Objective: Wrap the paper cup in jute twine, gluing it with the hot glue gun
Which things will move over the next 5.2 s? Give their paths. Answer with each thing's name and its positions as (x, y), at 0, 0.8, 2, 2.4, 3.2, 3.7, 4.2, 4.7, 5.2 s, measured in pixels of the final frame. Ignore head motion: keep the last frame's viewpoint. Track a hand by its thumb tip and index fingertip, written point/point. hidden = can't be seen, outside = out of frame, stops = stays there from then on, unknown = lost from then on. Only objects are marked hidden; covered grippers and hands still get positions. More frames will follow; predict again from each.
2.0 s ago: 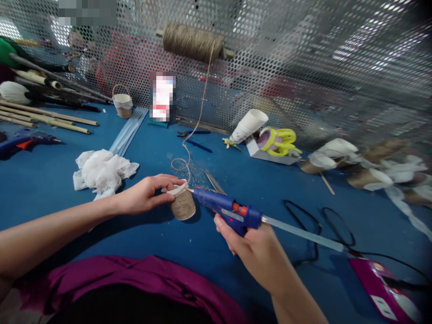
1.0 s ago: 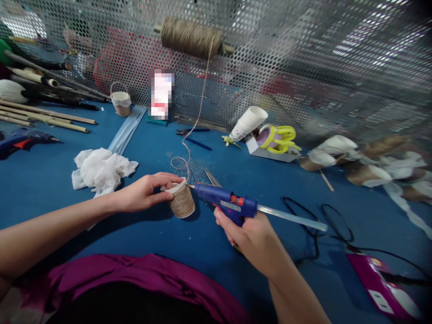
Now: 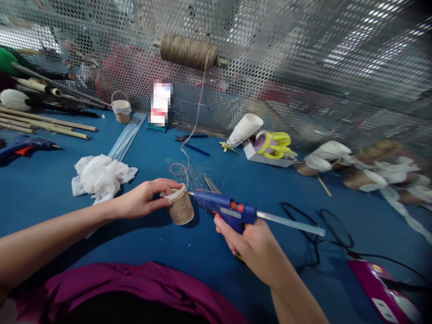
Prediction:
twine-wrapped paper cup: (180, 206) (181, 207) (181, 210) (182, 211) (184, 214) (185, 215) (187, 219) (188, 218) (179, 221)
blue hot glue gun: (227, 208) (242, 177) (237, 179) stops
jute twine strand: (184, 152) (184, 152) (195, 167) (197, 166) (197, 166) (193, 164) (191, 163) (194, 160) (175, 164)
left hand: (173, 201)/(169, 205) (173, 203)/(167, 207) (175, 201)/(176, 206) (174, 201)/(173, 207) (174, 205)/(174, 211) (175, 205)/(171, 211) (173, 205)/(172, 211) (175, 212)/(175, 206) (182, 210)/(177, 210)
right hand: (215, 217)/(220, 232) (236, 176)/(242, 188) (202, 183)/(203, 185) (198, 183)/(198, 187) (200, 184)/(200, 187) (194, 185)/(196, 190) (199, 189)/(204, 194) (199, 194)/(207, 196) (184, 201)/(188, 206)

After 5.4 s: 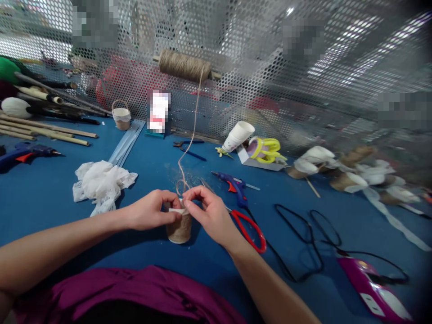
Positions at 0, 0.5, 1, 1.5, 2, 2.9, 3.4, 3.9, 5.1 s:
twine-wrapped paper cup: (179, 225) (177, 220) (177, 219) (176, 218) (177, 217) (177, 211) (178, 211) (178, 208) (179, 208)
blue hot glue gun: (234, 183) (234, 183) (234, 183) (229, 180) (225, 177) (240, 172) (178, 162) (230, 196) (219, 214)
small green artificial flower sprig: (222, 152) (223, 150) (196, 142) (147, 126) (67, 172) stops
left hand: (180, 216)/(176, 217) (177, 213)/(170, 212) (177, 212)/(170, 212) (178, 211)/(169, 210) (178, 209)/(170, 209) (176, 204)/(167, 207) stops
right hand: (185, 201)/(185, 203) (221, 154)/(222, 152) (267, 172)/(266, 175) (177, 173)/(162, 144) (225, 185)/(220, 184) (236, 185)/(238, 180) (175, 183)/(172, 174) (210, 203)/(207, 209) (207, 221)/(205, 227)

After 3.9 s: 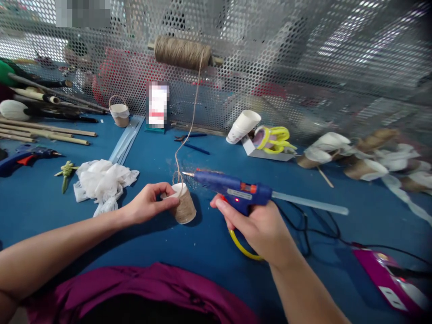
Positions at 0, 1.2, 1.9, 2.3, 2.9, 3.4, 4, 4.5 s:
blue hot glue gun: (236, 191) (226, 210) (227, 207) (227, 207) (228, 207) (227, 210) stops
right hand: (216, 199)/(212, 205) (213, 218)/(211, 224) (215, 215)/(215, 228) (215, 215)/(217, 229) (216, 213)/(214, 221) (215, 217)/(216, 230) (213, 222)/(217, 239) (213, 221)/(214, 232)

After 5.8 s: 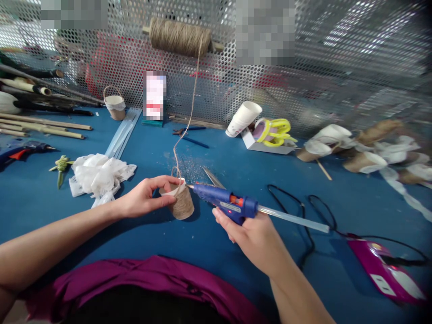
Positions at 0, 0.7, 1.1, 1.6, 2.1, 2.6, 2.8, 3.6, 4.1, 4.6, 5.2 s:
twine-wrapped paper cup: (180, 201) (180, 201) (180, 201) (180, 201) (180, 202) (180, 203) (182, 209) (180, 218) (181, 222) stops
blue hot glue gun: (228, 201) (227, 204) (227, 200) (245, 166) (227, 163) (235, 170) stops
jute twine strand: (175, 149) (175, 149) (175, 149) (175, 149) (175, 149) (180, 151) (202, 153) (209, 159) (205, 160) stops
left hand: (175, 198)/(168, 201) (175, 197)/(167, 200) (175, 197)/(167, 200) (175, 199)/(167, 202) (176, 201)/(168, 205) (177, 201)/(170, 205) (179, 201)/(171, 204) (179, 206)/(172, 209) (178, 209)/(170, 211) (176, 211)/(169, 213) (172, 207)/(171, 208)
right hand: (217, 209)/(219, 225) (215, 212)/(217, 227) (216, 206)/(218, 220) (235, 168)/(237, 178) (221, 162)/(230, 172) (182, 171)/(184, 176) (193, 178)/(200, 183) (202, 192)/(204, 198) (198, 195)/(201, 203) (196, 195)/(201, 202) (199, 197)/(206, 204)

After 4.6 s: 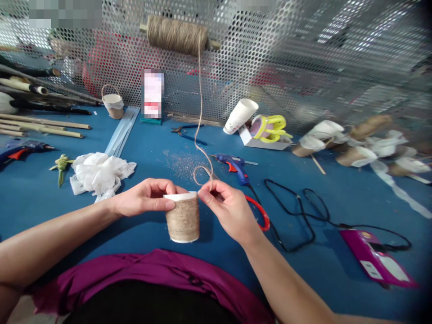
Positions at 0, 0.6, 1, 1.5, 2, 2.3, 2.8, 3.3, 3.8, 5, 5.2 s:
twine-wrapped paper cup: (182, 217) (184, 218) (184, 213) (178, 213) (178, 215) (178, 215) (179, 213) (181, 216) (186, 208) (184, 198) (184, 197)
blue hot glue gun: (234, 165) (234, 165) (234, 165) (234, 165) (234, 165) (234, 165) (234, 165) (234, 165) (234, 165) (241, 183) (231, 197)
jute twine strand: (203, 155) (202, 155) (200, 155) (186, 157) (188, 157) (189, 156) (194, 155) (190, 155) (186, 149) (182, 147) (182, 147)
left hand: (178, 205)/(171, 207) (174, 200)/(172, 202) (178, 214)/(179, 201) (184, 209)/(180, 207) (185, 206)/(178, 206) (185, 206)/(180, 206) (184, 206)/(179, 208) (184, 206)/(179, 206) (186, 201)/(176, 203) (177, 194)/(171, 198) (176, 192)/(170, 195)
right hand: (197, 190)/(201, 196) (199, 191)/(206, 198) (196, 195)/(203, 201) (189, 195)/(194, 202) (189, 197)/(198, 204) (189, 198)/(196, 204) (187, 201)/(194, 209) (190, 200)/(197, 207) (179, 174)/(179, 172) (225, 195)/(221, 197) (218, 207)/(221, 219)

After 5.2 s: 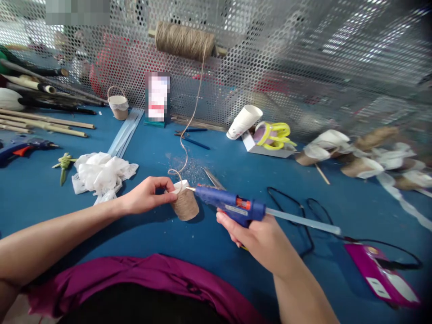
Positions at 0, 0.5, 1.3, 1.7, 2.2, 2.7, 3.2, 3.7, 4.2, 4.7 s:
blue hot glue gun: (233, 204) (227, 208) (228, 204) (226, 208) (225, 212) (232, 204) (231, 207) (228, 210) (233, 204) (234, 204)
right hand: (219, 214)/(222, 226) (216, 217)/(214, 223) (217, 213)/(221, 229) (214, 215)/(218, 228) (212, 218)/(215, 223) (220, 213)/(222, 228) (219, 216)/(217, 226) (214, 219)/(216, 233) (221, 212)/(228, 230) (221, 212)/(231, 230)

